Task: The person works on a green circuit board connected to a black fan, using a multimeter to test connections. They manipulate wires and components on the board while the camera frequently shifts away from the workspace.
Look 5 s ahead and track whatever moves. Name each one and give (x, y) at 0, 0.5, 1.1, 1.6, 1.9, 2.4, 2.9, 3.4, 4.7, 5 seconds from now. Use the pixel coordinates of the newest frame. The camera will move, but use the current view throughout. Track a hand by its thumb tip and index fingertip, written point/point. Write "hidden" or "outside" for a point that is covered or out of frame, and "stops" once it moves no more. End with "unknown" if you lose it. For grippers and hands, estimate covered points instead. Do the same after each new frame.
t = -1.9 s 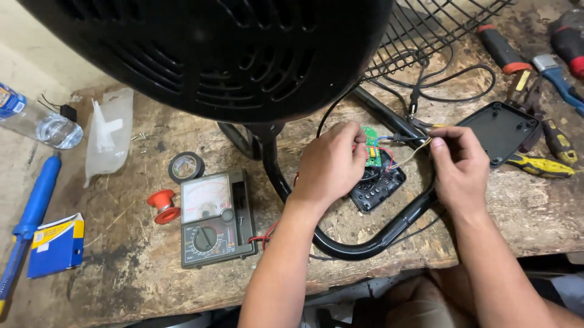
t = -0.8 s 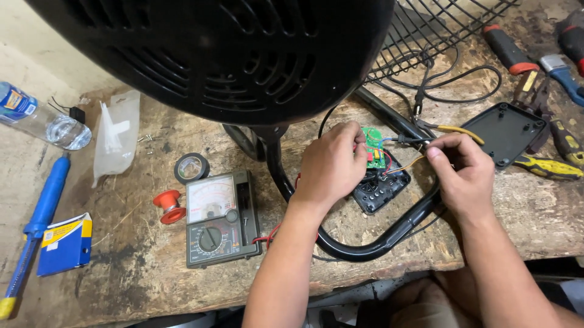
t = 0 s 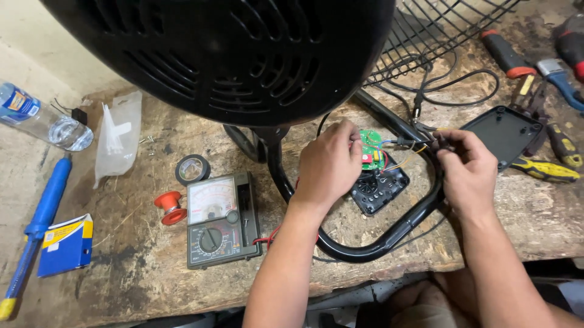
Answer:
green circuit board: (370, 150) (369, 149) (374, 148) (370, 149) (371, 148) (374, 148) (369, 157) (371, 147) (400, 111) (421, 112)
black multimeter probe: (436, 146) (411, 121) (408, 134) (406, 134) (404, 135) (405, 136) (407, 139) (407, 136) (446, 109) (458, 106)
left hand: (355, 140)/(355, 141) (357, 148)/(352, 147) (360, 153)/(355, 151) (357, 151)/(353, 150) (358, 151)/(353, 149) (355, 140)/(356, 140) (348, 141)/(350, 151) (355, 145)/(353, 136) (378, 138)/(375, 125) (376, 135)/(390, 120)
right hand: (444, 153)/(438, 135) (412, 99)/(406, 93) (389, 137)/(391, 127) (393, 135)/(392, 131) (391, 138)/(393, 134) (391, 138)/(391, 133) (390, 140)/(388, 132) (391, 137)/(393, 132) (436, 105)/(424, 101) (462, 101)/(440, 98)

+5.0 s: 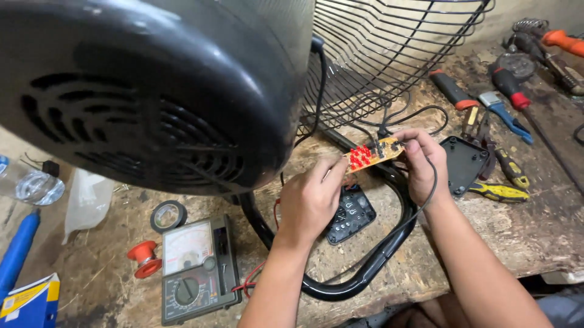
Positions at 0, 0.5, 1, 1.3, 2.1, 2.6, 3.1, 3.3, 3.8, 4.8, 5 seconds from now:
green circuit board: (375, 153) (371, 156) (369, 157) (371, 156) (347, 202) (347, 203) (347, 208) (347, 208) (342, 207) (338, 210) (338, 209)
red multimeter probe: hidden hidden hidden hidden (318, 179) (327, 180) (336, 182) (306, 181) (315, 207) stops
black multimeter probe: (411, 143) (420, 149) (414, 152) (409, 153) (371, 182) (372, 185) (386, 177) (378, 171) (360, 190) stops
left hand: (339, 175)/(349, 161) (337, 175)/(347, 160) (335, 171)/(343, 159) (339, 170)/(346, 160) (320, 187)/(325, 174) (347, 185)/(335, 174) (358, 185)/(360, 170) (324, 178)/(325, 167) (326, 199)/(322, 192) (324, 203)/(322, 196) (324, 203)/(322, 196)
right hand: (412, 139)/(396, 136) (403, 159)/(399, 137) (400, 159)/(389, 138) (403, 152)/(387, 140) (354, 185)/(354, 180) (355, 188)/(345, 172) (364, 173)/(359, 175) (364, 169)/(364, 154) (342, 191)/(337, 183) (340, 191)/(337, 190) (340, 193)/(336, 191)

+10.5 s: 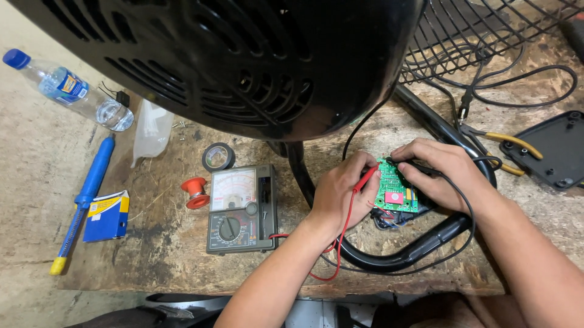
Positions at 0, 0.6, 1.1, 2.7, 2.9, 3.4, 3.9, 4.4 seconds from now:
green circuit board: (396, 186) (395, 185) (396, 187) hidden hidden hidden (439, 189) (399, 189)
red multimeter probe: (366, 178) (367, 178) (368, 182) hidden hidden hidden (401, 177) (372, 188)

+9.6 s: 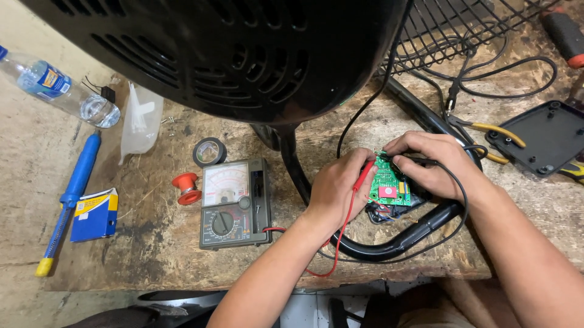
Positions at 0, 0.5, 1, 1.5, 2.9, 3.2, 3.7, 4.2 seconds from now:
black multimeter probe: (417, 160) (417, 160) (419, 159) (419, 159) (427, 153) (422, 155) stops
left hand: (375, 168)/(372, 159) (375, 168)/(372, 158) (376, 168)/(371, 160) (372, 168)/(376, 148) (377, 178)/(374, 152) (373, 157)/(370, 139) (379, 164)/(378, 152) (379, 166)/(378, 159)

